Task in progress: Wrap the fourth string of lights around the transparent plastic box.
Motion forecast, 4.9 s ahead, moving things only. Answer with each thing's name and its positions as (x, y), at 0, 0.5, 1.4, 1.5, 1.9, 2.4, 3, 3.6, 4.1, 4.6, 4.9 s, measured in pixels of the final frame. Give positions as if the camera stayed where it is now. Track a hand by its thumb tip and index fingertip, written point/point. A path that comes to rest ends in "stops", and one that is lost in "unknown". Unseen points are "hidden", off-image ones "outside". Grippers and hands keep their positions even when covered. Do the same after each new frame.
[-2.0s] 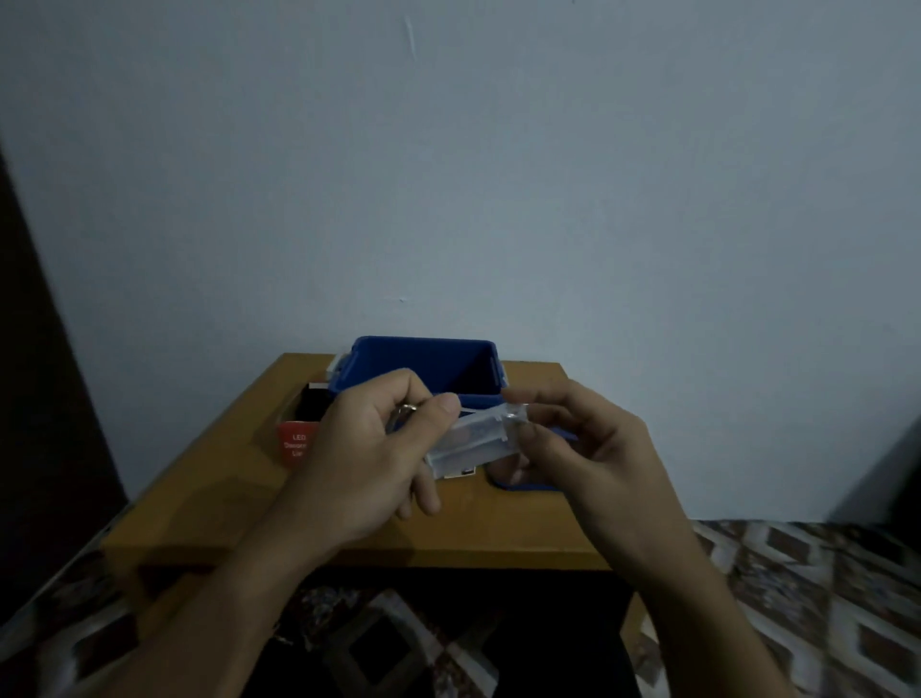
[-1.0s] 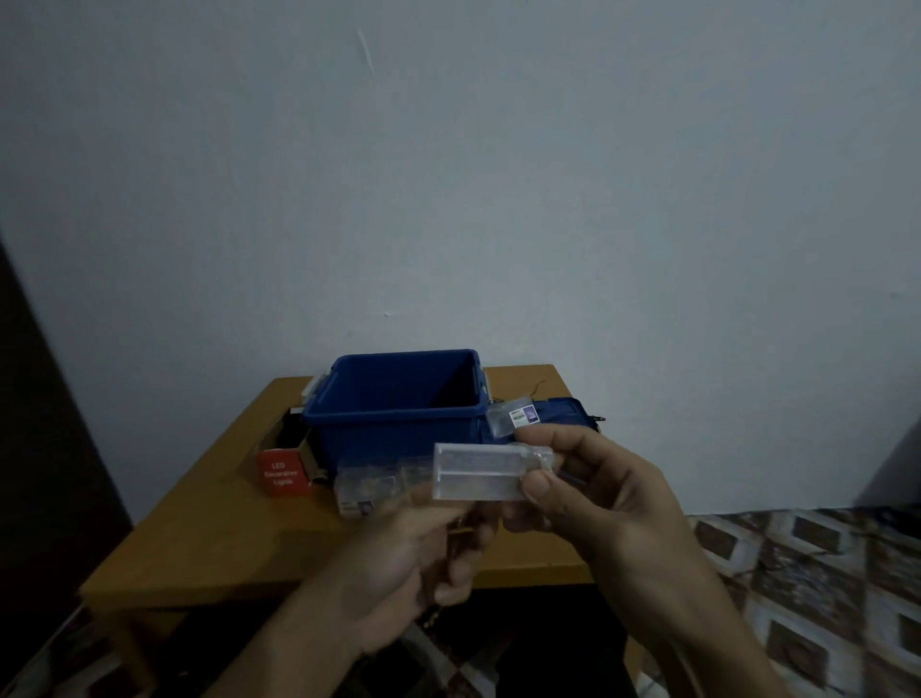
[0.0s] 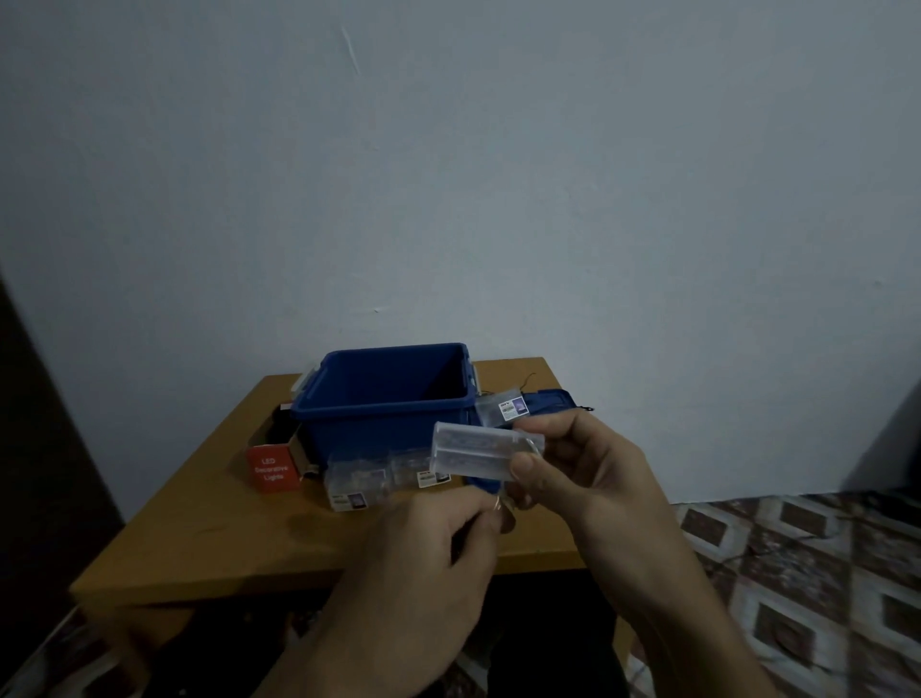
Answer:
string lights with clear battery case: (486, 453) (493, 459) (486, 439) (485, 434) (487, 432) (490, 434) (535, 409) (469, 489) (476, 474) (484, 426) (486, 431)
left hand: (509, 501)/(536, 522) (509, 492)/(510, 526) (490, 484)/(498, 475) (493, 488)/(495, 474) (481, 460)/(477, 508) (491, 455)/(489, 493) (499, 488)/(524, 505) (502, 393)/(497, 422) (482, 448)/(475, 466) (488, 455)/(490, 465) (496, 445)/(495, 469)
right hand: (513, 459)/(513, 435) (514, 463)/(509, 439) (516, 469)/(511, 445) (513, 459)/(511, 437) (505, 462)/(505, 415) (519, 461)/(507, 415) (555, 435)/(555, 396) (494, 498)/(502, 479) (514, 500)/(511, 464) (509, 452)/(515, 428) (511, 456)/(498, 415)

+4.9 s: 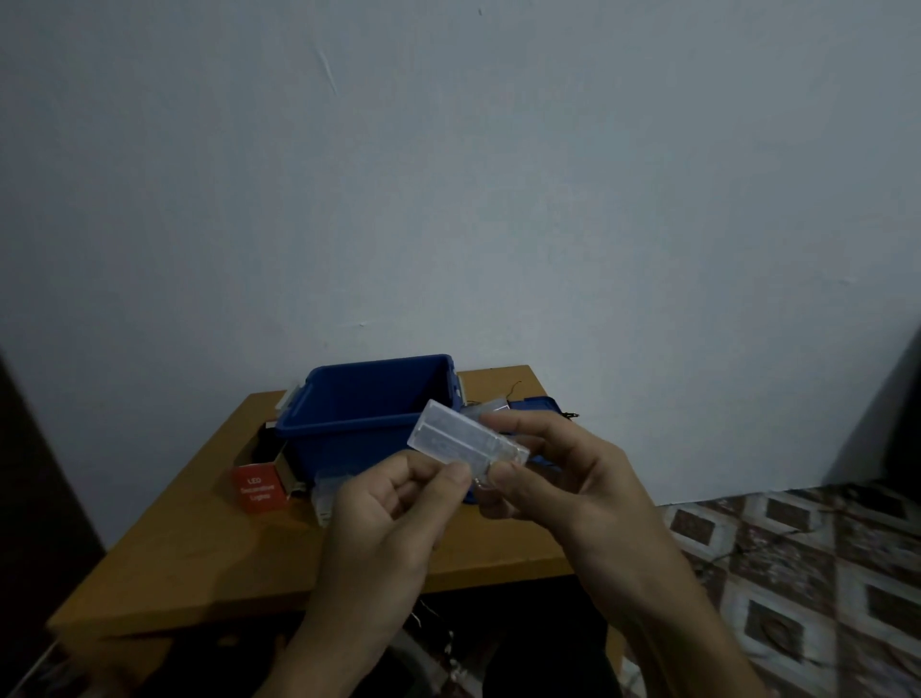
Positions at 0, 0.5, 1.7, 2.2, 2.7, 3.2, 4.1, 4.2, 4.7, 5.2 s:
string lights with clear battery case: (468, 443) (476, 446) (491, 464) (459, 495) (489, 431) (486, 429) (485, 440) (484, 440) (488, 432) (499, 440)
left hand: (477, 456)/(478, 480) (479, 470)/(493, 492) (485, 459)/(474, 477) (481, 441)/(478, 446) (467, 463)/(477, 427) (465, 435)/(476, 494) (485, 447)/(490, 498) (484, 446)/(487, 500) (457, 457)/(481, 422) (475, 488)/(480, 509)
right hand: (492, 467)/(479, 427) (503, 466)/(491, 431) (494, 476)/(500, 452) (488, 502)/(491, 480) (513, 464)/(517, 435) (511, 456)/(518, 428) (507, 465)/(495, 424) (504, 464)/(492, 422) (509, 453)/(498, 412) (516, 457)/(508, 418)

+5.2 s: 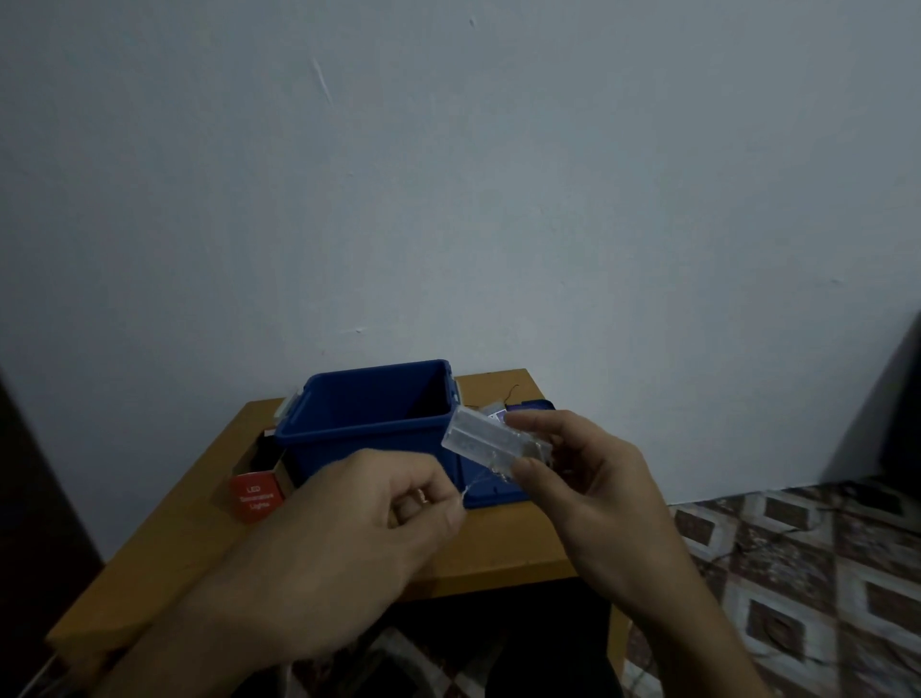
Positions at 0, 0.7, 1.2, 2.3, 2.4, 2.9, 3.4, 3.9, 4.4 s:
string lights with clear battery case: (495, 445) (463, 484) (478, 433) (483, 448) (484, 448) (485, 441) (506, 435) (465, 499) (489, 450)
left hand: (472, 492)/(478, 513) (461, 439)/(460, 457) (453, 452)/(469, 465) (472, 458)/(480, 499) (473, 455)/(478, 502) (462, 461)/(478, 494) (475, 486)/(482, 516) (475, 424)/(468, 440) (477, 455)/(494, 454)
right hand: (512, 461)/(504, 422) (500, 513)/(485, 462) (503, 459)/(497, 410) (500, 472)/(491, 436) (497, 472)/(491, 439) (506, 463)/(496, 426) (519, 453)/(514, 418) (487, 510)/(473, 480) (525, 480)/(502, 439)

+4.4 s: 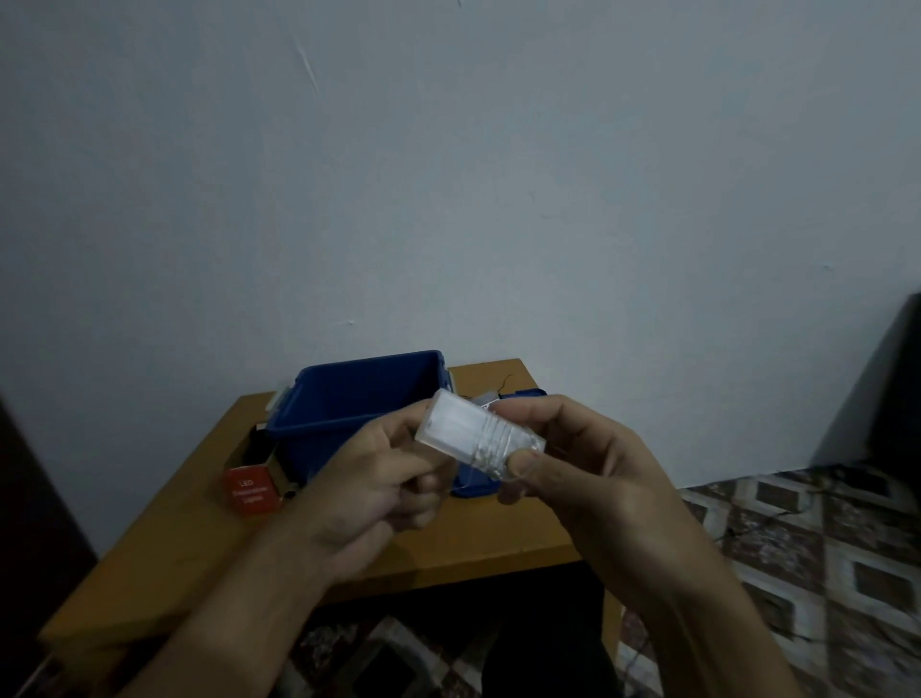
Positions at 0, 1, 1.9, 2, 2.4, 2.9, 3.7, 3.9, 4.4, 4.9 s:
string lights with clear battery case: (479, 438) (480, 434) (507, 414) (503, 421) (467, 484) (468, 471) (464, 453) (462, 451) (472, 445) (459, 456)
left hand: (467, 443)/(484, 441) (468, 426)/(478, 492) (457, 452)/(467, 480) (463, 460)/(470, 487) (454, 432)/(459, 446) (463, 439)/(467, 445) (452, 466)/(449, 487) (443, 474)/(445, 483) (446, 455)/(457, 477) (440, 464)/(447, 464)
right hand: (515, 467)/(492, 426) (493, 455)/(481, 416) (517, 438)/(511, 397) (517, 441)/(507, 401) (488, 494)/(466, 462) (509, 507)/(475, 449) (489, 478)/(462, 429) (487, 475)/(460, 428) (489, 460)/(469, 416) (469, 481)/(448, 426)

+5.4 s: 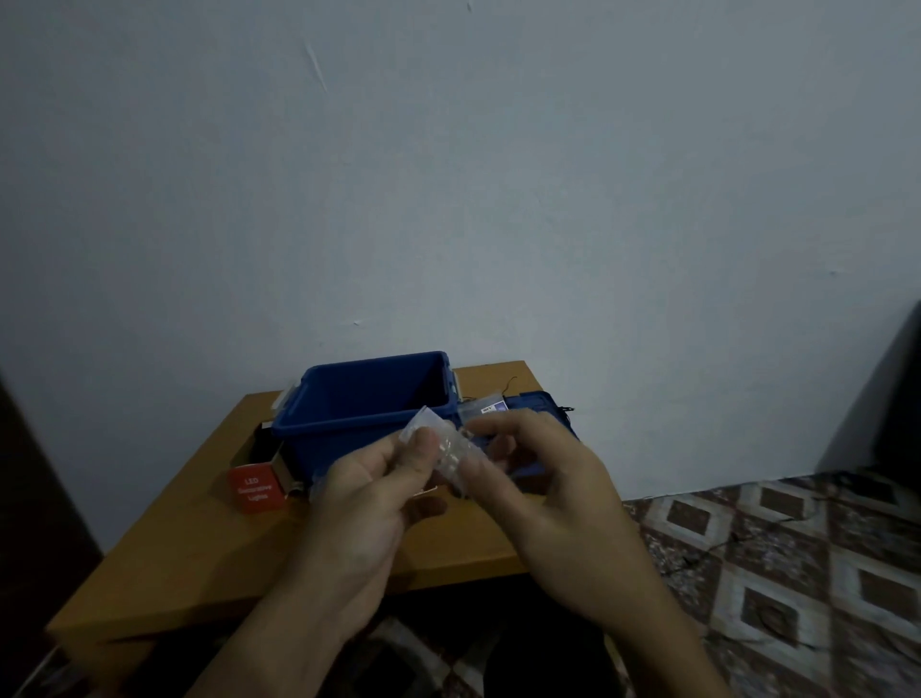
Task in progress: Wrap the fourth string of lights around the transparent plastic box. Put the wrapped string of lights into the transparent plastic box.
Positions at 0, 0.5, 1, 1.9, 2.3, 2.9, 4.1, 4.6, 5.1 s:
string lights with clear battery case: (448, 449) (464, 472) (479, 481) (534, 409) (506, 398) (544, 432) (413, 461) (390, 476) (375, 481)
transparent plastic box with label: (484, 409) (484, 409) (484, 409) (482, 401) (482, 402) (487, 419) (391, 505) (389, 508) (390, 514)
left hand: (428, 431)/(456, 433) (448, 443)/(480, 447) (463, 454)/(493, 461) (498, 415)/(483, 407) (489, 413)/(460, 405) (483, 422)/(450, 391) (378, 521)/(380, 491) (375, 526)/(377, 491) (372, 530)/(378, 498)
right hand: (461, 461)/(461, 432) (478, 450)/(459, 443) (483, 460)/(479, 469) (536, 403)/(531, 408) (511, 393)/(505, 397) (548, 424)/(536, 428) (424, 460)/(414, 451) (402, 473)/(393, 463) (390, 480)/(378, 475)

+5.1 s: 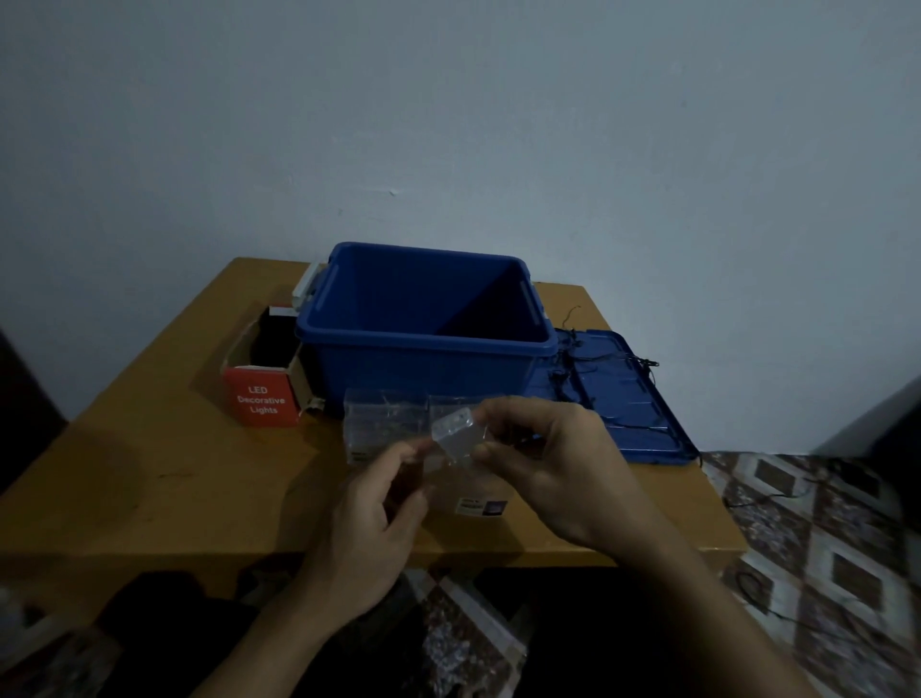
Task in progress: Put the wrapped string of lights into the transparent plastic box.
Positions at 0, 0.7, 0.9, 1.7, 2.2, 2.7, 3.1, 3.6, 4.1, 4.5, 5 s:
string lights with clear battery case: (459, 442) (498, 429) (467, 442) (446, 471) (462, 493) (466, 493) (467, 498) (457, 503) (458, 503) (468, 486) (460, 436)
transparent plastic box with label: (466, 485) (464, 485) (463, 487) (450, 491) (462, 490) (467, 492) (468, 497) (457, 505) (458, 503) (470, 486) (461, 441)
left hand: (424, 489)/(436, 449) (424, 486)/(430, 434) (426, 484)/(429, 435) (423, 494)/(440, 437) (440, 489)/(449, 487) (442, 482)/(440, 447) (431, 468)/(439, 453) (433, 462)/(435, 457) (414, 467)/(431, 452) (437, 452)/(410, 509) (429, 448)/(448, 470)
right hand: (478, 444)/(467, 437) (510, 431)/(506, 422) (483, 445)/(480, 435) (441, 476)/(454, 462) (478, 472)/(474, 471) (509, 472)/(501, 470) (517, 484)/(502, 473) (494, 492)/(491, 492) (492, 479)/(490, 484) (511, 460)/(506, 465) (506, 418)/(498, 431)

